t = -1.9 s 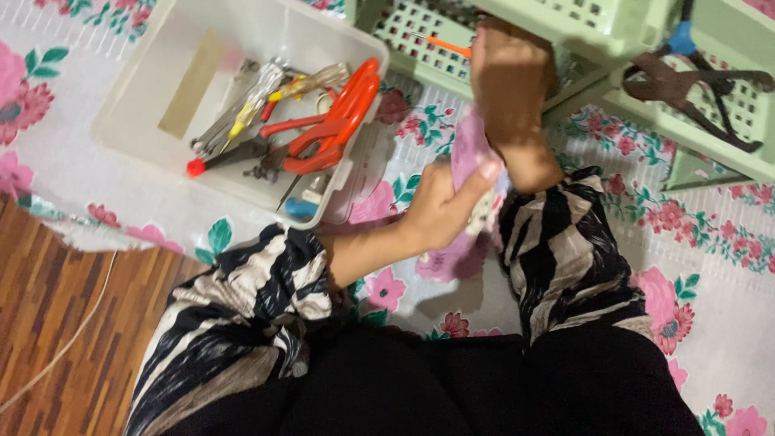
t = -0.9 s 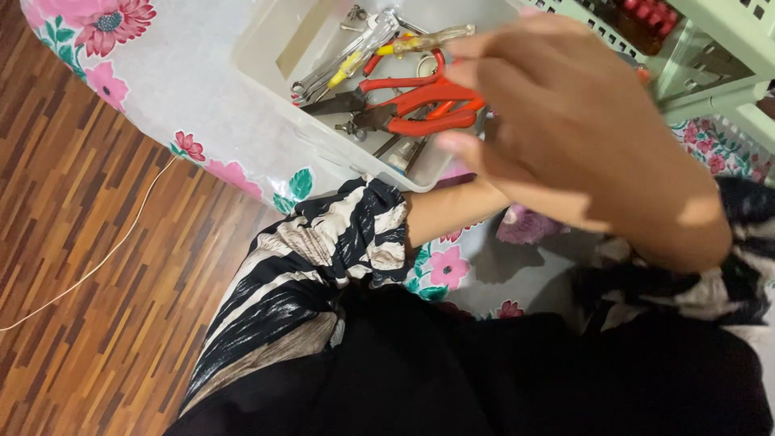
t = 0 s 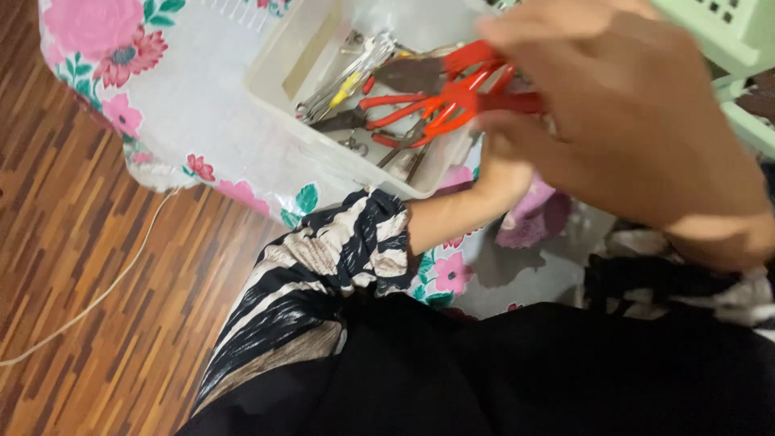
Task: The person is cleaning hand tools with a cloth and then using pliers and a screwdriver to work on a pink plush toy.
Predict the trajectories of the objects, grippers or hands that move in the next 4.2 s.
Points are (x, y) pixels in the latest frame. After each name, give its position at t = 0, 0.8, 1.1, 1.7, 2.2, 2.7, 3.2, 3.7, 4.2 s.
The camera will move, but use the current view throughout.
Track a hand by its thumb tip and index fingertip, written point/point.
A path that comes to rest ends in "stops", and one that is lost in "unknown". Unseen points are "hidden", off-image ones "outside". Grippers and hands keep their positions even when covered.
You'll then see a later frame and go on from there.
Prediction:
pink bear-print cloth: (533, 208) (542, 157) (560, 143) (552, 163) (565, 158) (538, 153) (557, 163) (551, 174) (556, 156)
red-handled combination pliers: (451, 75) (561, 172) (558, 169) (557, 169) (564, 175) (546, 147) (554, 138) (553, 142) (548, 144)
left hand: (538, 122)/(538, 129) (554, 76)/(568, 98) (587, 95)/(599, 83) (550, 84)/(586, 87) (600, 140)/(590, 105) (537, 106)/(537, 144) (576, 144)/(566, 162) (588, 149)/(570, 175) (596, 167)/(574, 175)
right hand: (497, 142)/(495, 63) (576, 183)/(561, 163) (583, 188)/(559, 169) (594, 186)/(561, 180) (604, 180)/(564, 180) (563, 184)/(555, 171) (588, 186)/(566, 165) (562, 201)/(552, 188) (553, 203)/(548, 201)

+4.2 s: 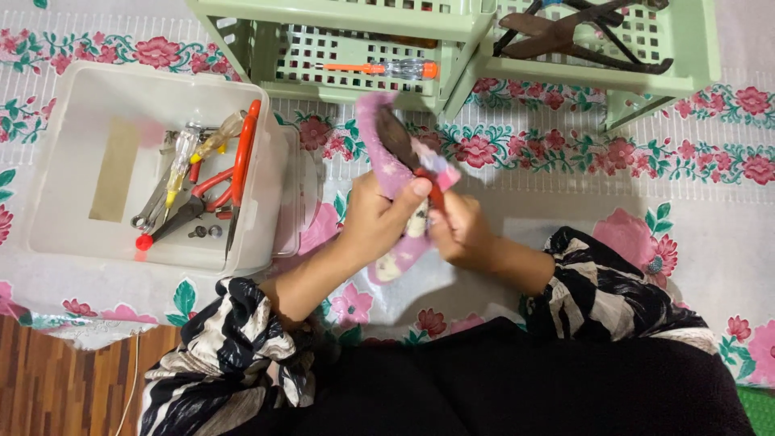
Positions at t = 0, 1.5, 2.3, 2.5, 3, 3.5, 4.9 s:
pink bear-print cloth: (395, 184) (410, 196) (418, 203) (414, 204) (398, 217) (447, 209) (412, 204)
red-handled combination pliers: (412, 162) (458, 184) (464, 177) (463, 192) (465, 198) (496, 174) (453, 164)
left hand: (424, 183)/(425, 190) (431, 193)/(433, 179) (439, 198)/(444, 189) (437, 194)/(444, 183) (400, 155)/(437, 166) (456, 226)/(458, 191) (426, 185)/(426, 163)
right hand: (430, 217)/(430, 214) (434, 213)/(430, 210) (443, 206)/(447, 180) (471, 209)/(472, 172) (465, 217)/(454, 180) (476, 187)/(473, 169) (434, 190)/(428, 171)

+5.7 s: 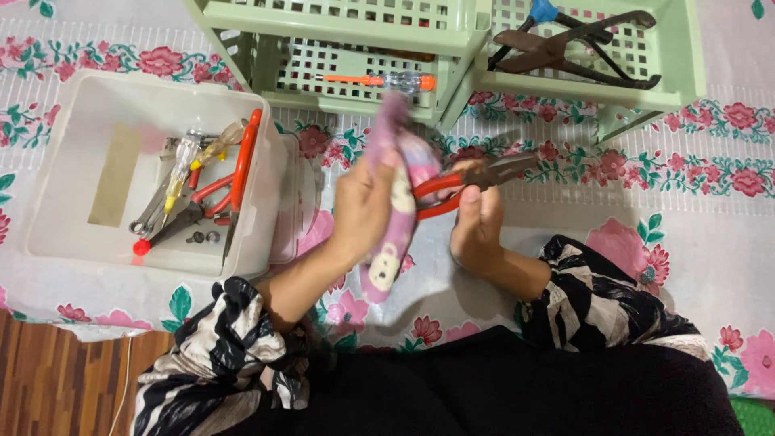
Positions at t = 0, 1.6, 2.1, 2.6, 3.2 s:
red-handled combination pliers: (467, 180) hidden (610, 47) (600, 56) (584, 65)
left hand: (400, 158)/(414, 163) (381, 142)/(403, 162) (382, 141)/(402, 168) (374, 137)/(398, 153) (381, 153)/(400, 163)
right hand: (469, 188)/(451, 175) (673, 48)/(658, 47) (625, 60)/(619, 52) (650, 62)/(652, 57) (519, 229)/(565, 253)

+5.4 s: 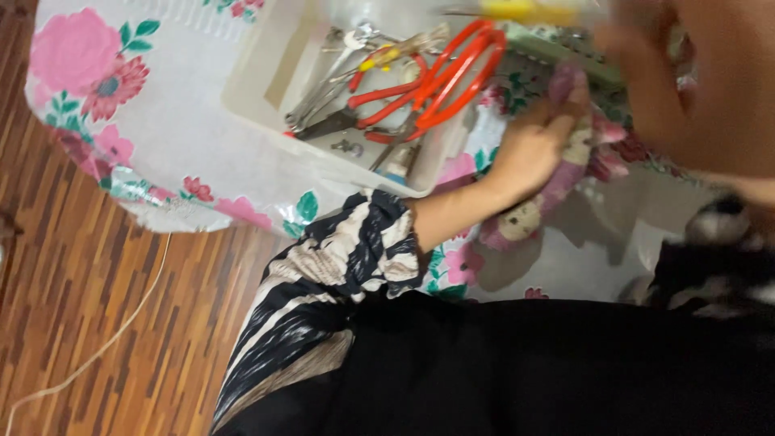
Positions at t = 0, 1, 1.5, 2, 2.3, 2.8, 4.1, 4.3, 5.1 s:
pink bear-print cloth: (563, 163) (526, 149) (530, 159) (524, 172) (528, 167) (514, 163) (525, 177) (520, 169) (525, 199)
yellow and clear screwdriver: (539, 12) hidden hidden hidden hidden hidden (517, 115) (536, 111) (542, 202)
left hand: (575, 114)/(577, 114) (529, 104)/(530, 134) (544, 126)/(544, 144) (548, 150)/(544, 153) (552, 139)/(549, 147) (521, 119)/(509, 158) (559, 158)/(552, 150) (544, 139)/(530, 149) (564, 184)/(516, 189)
right hand: (626, 68)/(625, 60) (539, 181)/(530, 174) (540, 180)/(529, 165) (537, 179)/(526, 165) (530, 183)/(523, 169) (521, 186)/(526, 169) (536, 187)/(553, 170) (559, 183)/(571, 169) (557, 201)/(546, 218)

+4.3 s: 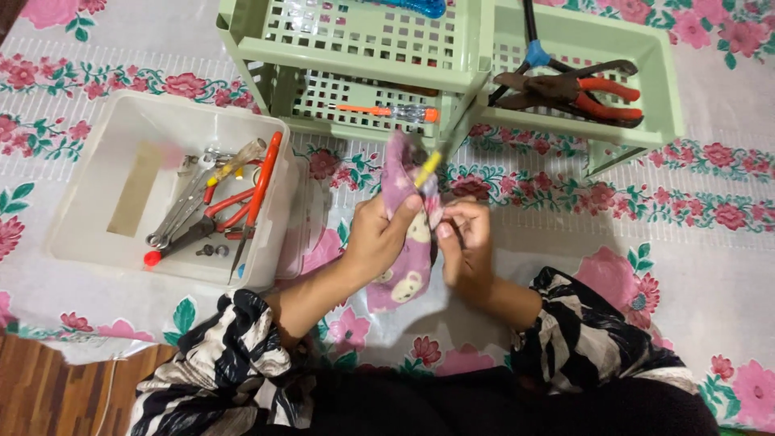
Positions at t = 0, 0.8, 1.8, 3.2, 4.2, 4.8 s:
pink bear-print cloth: (407, 224) (414, 248) (412, 247) (404, 263) (407, 258) (402, 230)
yellow and clear screwdriver: (426, 172) (456, 244) (455, 233) (437, 262) (450, 228) (441, 217)
left hand: (415, 198)/(413, 206) (435, 230)/(409, 241) (430, 222)/(429, 208) (419, 210)/(412, 227) (424, 207)/(409, 231) (378, 179)/(409, 205)
right hand: (441, 228)/(446, 216) (442, 243)/(444, 259) (439, 233)/(430, 233) (412, 264)/(425, 242) (435, 231)/(433, 225) (427, 229)/(424, 223)

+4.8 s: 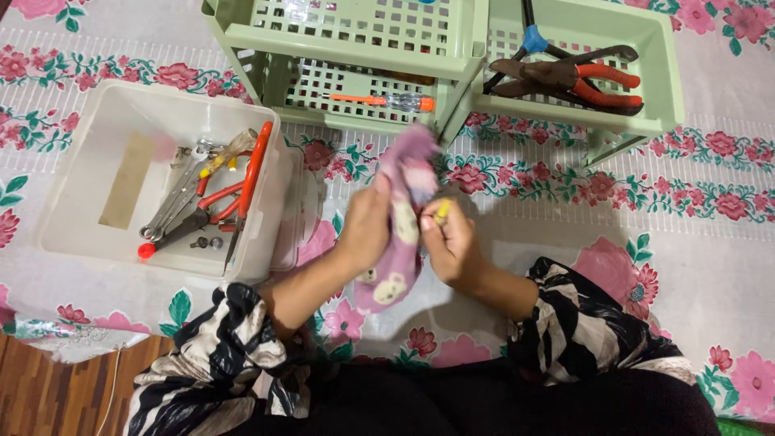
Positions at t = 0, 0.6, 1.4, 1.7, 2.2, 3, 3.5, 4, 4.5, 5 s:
yellow and clear screwdriver: (442, 211) hidden hidden (422, 220) (426, 223) hidden hidden hidden (429, 239) (425, 238)
left hand: (376, 173)/(408, 198) (419, 195)/(432, 192) (431, 206)/(437, 185) (407, 179)/(418, 168) (424, 197)/(414, 171) (404, 188)/(404, 211) (431, 210)/(434, 204) (418, 197)/(437, 192) stops
right hand: (427, 223)/(424, 216) (411, 236)/(403, 209) (421, 227)/(412, 207) (417, 227)/(409, 214) (419, 229)/(410, 211) (420, 227)/(414, 223) (425, 232)/(414, 218) (420, 235)/(415, 232) (445, 238)/(423, 243) (443, 239)/(420, 241)

